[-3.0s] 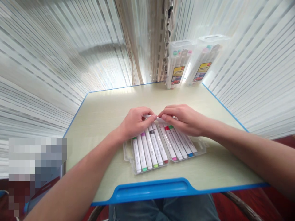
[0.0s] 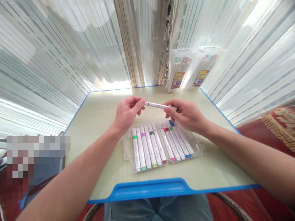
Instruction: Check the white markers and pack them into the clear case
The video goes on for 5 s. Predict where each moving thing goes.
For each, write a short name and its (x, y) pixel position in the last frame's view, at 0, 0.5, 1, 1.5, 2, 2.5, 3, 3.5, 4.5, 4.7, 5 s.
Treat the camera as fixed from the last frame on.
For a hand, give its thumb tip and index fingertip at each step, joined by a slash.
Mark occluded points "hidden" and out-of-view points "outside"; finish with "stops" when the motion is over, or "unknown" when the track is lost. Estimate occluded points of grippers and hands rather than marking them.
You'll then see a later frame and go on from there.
white marker with black end: (159, 106) (158, 104) (159, 105) (160, 105) (166, 108) (168, 107) (168, 106) (168, 106) (175, 103) (173, 105) (167, 115)
left hand: (147, 101)/(146, 103) (146, 100)/(145, 103) (143, 95)/(147, 98) (146, 101)/(150, 95) (155, 114)/(155, 96) (154, 115)/(159, 98) (155, 117)/(160, 97) (155, 117)/(158, 96) (142, 106)/(147, 102) (147, 108)/(151, 103) (168, 124)/(166, 110)
right hand: (164, 110)/(162, 110) (166, 107)/(164, 106) (164, 111)/(164, 111) (164, 111)/(165, 113) (163, 112)/(164, 113) (165, 110)/(166, 112) (165, 109)/(167, 112) (166, 109)/(167, 112) (173, 100)/(170, 104) (171, 108)/(167, 107) (169, 117)/(160, 113)

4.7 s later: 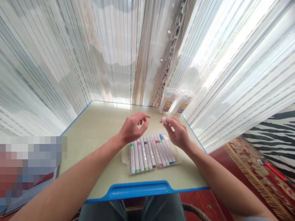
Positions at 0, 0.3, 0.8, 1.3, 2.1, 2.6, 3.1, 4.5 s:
white marker with black end: (165, 123) (161, 129) (159, 132) (152, 124) (140, 120) (152, 123) (152, 122) (173, 145)
left hand: (148, 122)/(150, 120) (162, 135)/(162, 126) (161, 136)/(161, 130) (148, 113)/(147, 118) (139, 114)/(141, 115) (144, 112)/(141, 114) (146, 116)/(143, 111) (162, 134)/(164, 137)
right hand: (164, 125)/(161, 124) (162, 131)/(156, 127) (160, 133)/(155, 131) (158, 134)/(156, 124) (161, 134)/(159, 123) (159, 132)/(154, 124) (158, 129)/(156, 127) (177, 149)/(172, 144)

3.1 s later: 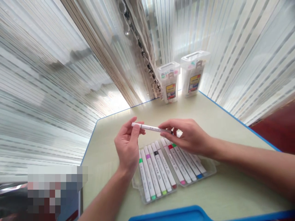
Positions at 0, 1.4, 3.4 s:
white marker with black end: (151, 128) (193, 149) (196, 150)
left hand: (140, 125)/(136, 118) (170, 140)/(176, 142) (181, 131)/(186, 131)
right hand: (162, 134)/(159, 132) (203, 153)/(193, 144) (215, 172)/(198, 157)

